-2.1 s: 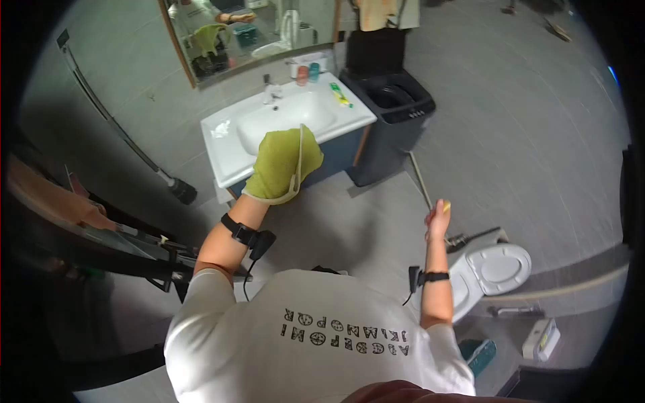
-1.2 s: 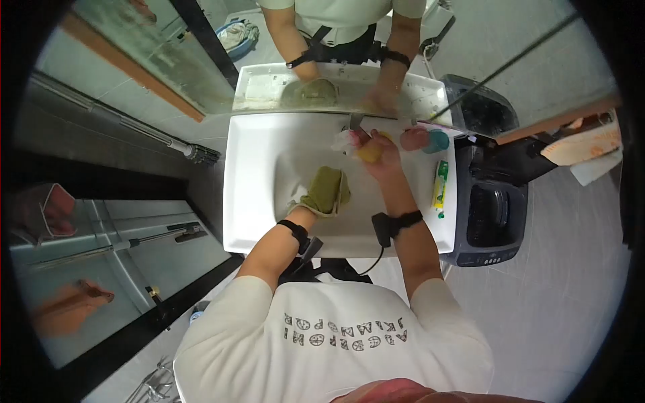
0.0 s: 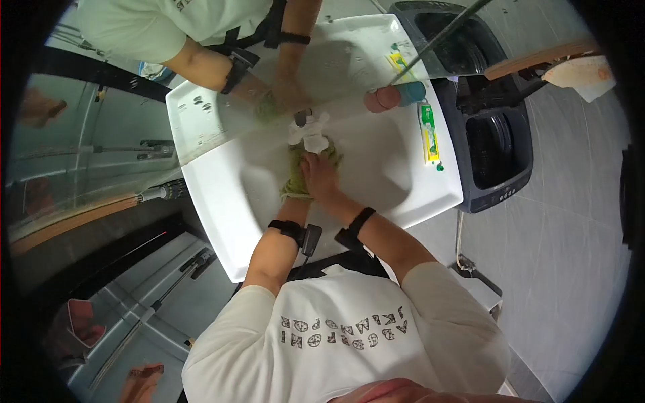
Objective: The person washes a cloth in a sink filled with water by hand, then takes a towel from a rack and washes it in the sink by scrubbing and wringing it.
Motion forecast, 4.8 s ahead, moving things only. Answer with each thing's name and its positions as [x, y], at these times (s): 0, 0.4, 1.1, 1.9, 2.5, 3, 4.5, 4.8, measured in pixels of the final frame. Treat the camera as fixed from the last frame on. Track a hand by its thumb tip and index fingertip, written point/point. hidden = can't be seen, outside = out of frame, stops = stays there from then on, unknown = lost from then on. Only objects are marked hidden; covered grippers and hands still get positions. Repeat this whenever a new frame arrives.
green cloth: [300, 171] [307, 176] [307, 180] [326, 177] [315, 176] [318, 180] [318, 175] [325, 179]
left hand: [318, 157]/[317, 147] [335, 162]/[330, 149] [333, 173]/[327, 156] [337, 177]/[332, 159] [334, 169]/[335, 162] [340, 180]/[343, 165] [295, 158]/[306, 166] [309, 158]/[324, 156]
right hand: [306, 162]/[311, 148] [310, 162]/[312, 153] [317, 158]/[321, 154] [308, 169]/[315, 160] [349, 119]/[347, 111] [348, 141]/[356, 124] [316, 158]/[319, 158] [315, 159]/[317, 159]

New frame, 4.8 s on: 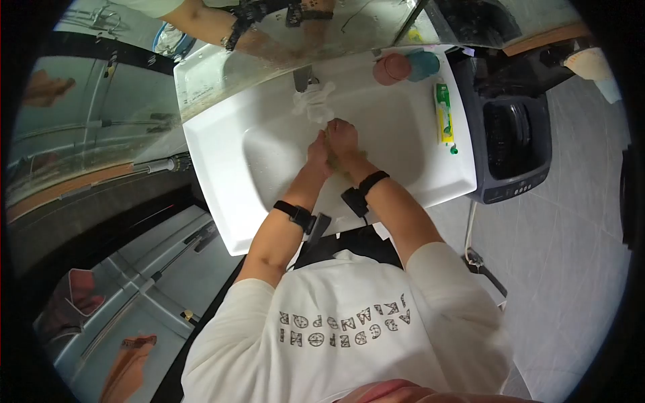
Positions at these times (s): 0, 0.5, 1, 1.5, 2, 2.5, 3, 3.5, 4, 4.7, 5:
green cloth: [331, 153] [317, 159] [347, 150] [322, 167] [262, 176] [333, 158] [316, 154] [314, 143] [334, 153] [337, 146] [321, 153]
left hand: [315, 131]/[331, 130] [287, 132]/[304, 130] [321, 131]/[333, 132] [314, 141]/[329, 140] [257, 157]/[274, 147] [306, 143]/[323, 136] [333, 145]/[336, 132] [334, 134]/[340, 124] [335, 130]/[349, 127] [331, 129]/[348, 124] [318, 136]/[333, 135]
right hand: [320, 131]/[323, 132] [329, 143]/[330, 146] [318, 130]/[321, 134] [310, 131]/[316, 132] [332, 158]/[332, 147] [292, 155]/[293, 146] [324, 128]/[327, 124] [321, 134]/[320, 130] [354, 129]/[347, 129] [363, 129]/[357, 132] [372, 128]/[364, 130]

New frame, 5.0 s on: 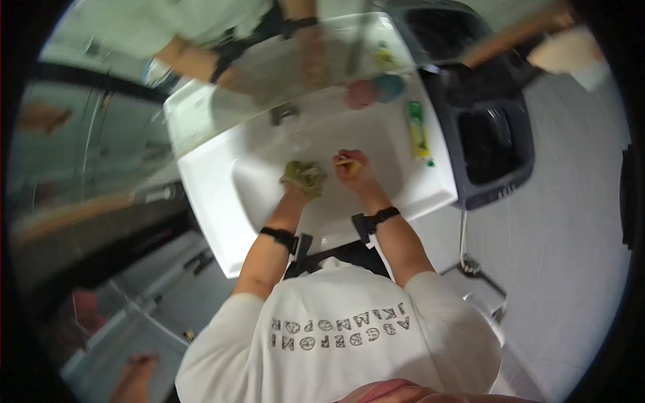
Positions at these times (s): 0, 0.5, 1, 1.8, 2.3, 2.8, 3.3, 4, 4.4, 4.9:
green cloth: [304, 177] [268, 210] [283, 221] [310, 189] [300, 168] [315, 165] [310, 176] [313, 166] [313, 179] [294, 171]
deep yellow soap piece: [346, 163] [242, 182] [211, 190] stops
pale yellow soap piece: hidden [242, 179] [202, 173] stops
left hand: [301, 162]/[314, 159] [289, 200]/[287, 188] [276, 211]/[278, 207] [310, 157]/[317, 159] [302, 156]/[310, 157] [307, 161]/[318, 158] [304, 166]/[308, 164] [301, 161]/[313, 157] [304, 168]/[308, 168] [294, 167]/[307, 165]
right hand: [348, 151]/[341, 154] [226, 170]/[227, 175] [206, 177]/[204, 169] [303, 155]/[307, 159] [294, 173]/[298, 168] [301, 171]/[309, 170] [306, 148]/[304, 160] [294, 172]/[301, 165] [313, 146]/[312, 154] [294, 168]/[302, 168]

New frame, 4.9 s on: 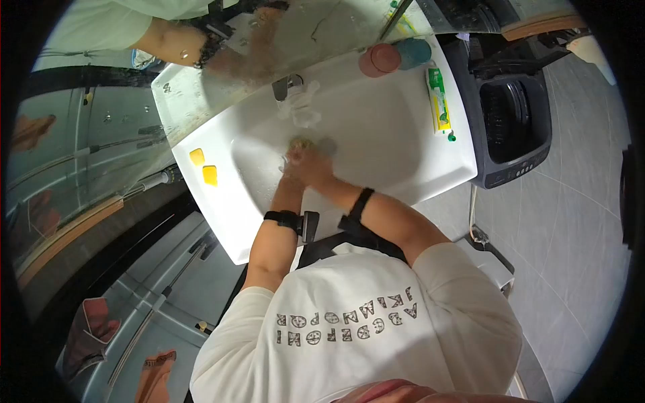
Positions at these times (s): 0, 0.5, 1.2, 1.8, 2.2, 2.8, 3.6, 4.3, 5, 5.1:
green cloth: [300, 147] [310, 156] [325, 143] [303, 160] [313, 157] [302, 157] [313, 158] [315, 171] [305, 164] [297, 168]
left hand: [301, 142]/[315, 139] [300, 145]/[310, 142] [322, 166]/[322, 141] [296, 149]/[304, 149] [306, 139]/[318, 131] [302, 154]/[314, 147] [285, 162]/[286, 161] [305, 154]/[318, 147] [278, 156]/[277, 155] [284, 158]/[280, 155]
right hand: [300, 144]/[309, 143] [306, 140]/[310, 147] [336, 158]/[327, 139] [302, 170]/[303, 158] [305, 142]/[315, 142] [293, 166]/[299, 167] [322, 152]/[327, 134] [303, 150]/[310, 147] [327, 165]/[326, 160] [311, 176]/[306, 166]

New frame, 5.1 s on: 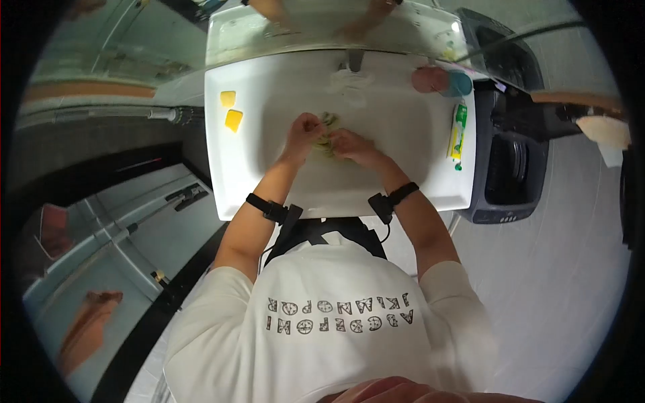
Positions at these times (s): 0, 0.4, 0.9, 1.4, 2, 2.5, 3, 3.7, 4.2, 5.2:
green cloth: [328, 141] [317, 129] [287, 143] [282, 143] [259, 176] [244, 189] [255, 169] [323, 142] [333, 142] [288, 171]
deep yellow soap piece: [234, 120] [234, 120] [234, 120] [234, 120] [234, 120] [230, 123] hidden hidden hidden [262, 97]
left hand: [321, 127]/[318, 123] [303, 139]/[299, 132] [267, 149]/[266, 143] [242, 155]/[234, 149] [226, 193]/[215, 189] [268, 177]/[262, 169] [278, 161]/[270, 154] [339, 141]/[342, 122] [355, 132]/[353, 123] [310, 159]/[312, 150]
right hand: [337, 152]/[334, 143] [317, 138]/[319, 120] [306, 142]/[301, 125] [320, 142]/[318, 126] [289, 139]/[290, 128] [230, 124]/[223, 118] [243, 158]/[252, 158] [329, 127]/[333, 129] [346, 119]/[351, 123] [257, 82]/[257, 90]

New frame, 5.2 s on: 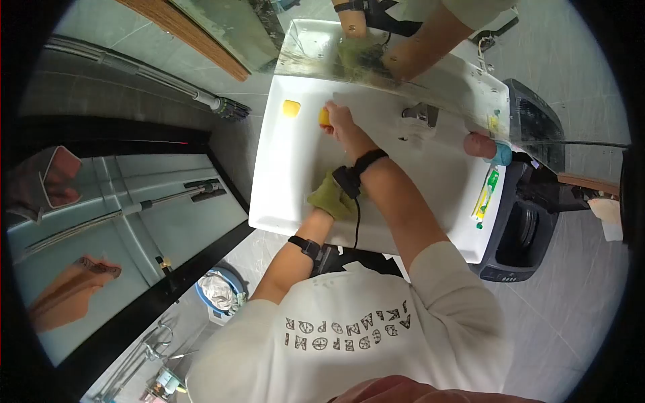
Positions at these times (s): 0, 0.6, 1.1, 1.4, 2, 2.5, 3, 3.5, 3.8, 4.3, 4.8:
green cloth: [332, 196] [340, 185] [364, 177] [375, 183] [365, 172] [398, 174] [393, 181] [386, 190] [400, 191] [400, 179] [403, 174]
deep yellow soap piece: [324, 118] [292, 108] stops
left hand: [357, 191]/[359, 182] [356, 191]/[364, 178] [369, 160]/[381, 161] [392, 165]/[401, 169] [366, 144]/[380, 149] [381, 174]/[387, 177] [398, 174]/[405, 176] [393, 178]/[398, 181] [396, 191]/[398, 187] [384, 164]/[393, 165] [378, 182]/[382, 173]
right hand: [326, 102]/[323, 109] [409, 174]/[404, 174] [392, 167]/[383, 168] [391, 159]/[390, 166] [395, 179]/[388, 185] [388, 180]/[394, 173] [382, 182]/[385, 185] [393, 175]/[390, 183] [409, 169]/[399, 179] [375, 184]/[381, 177] [396, 171]/[392, 175]

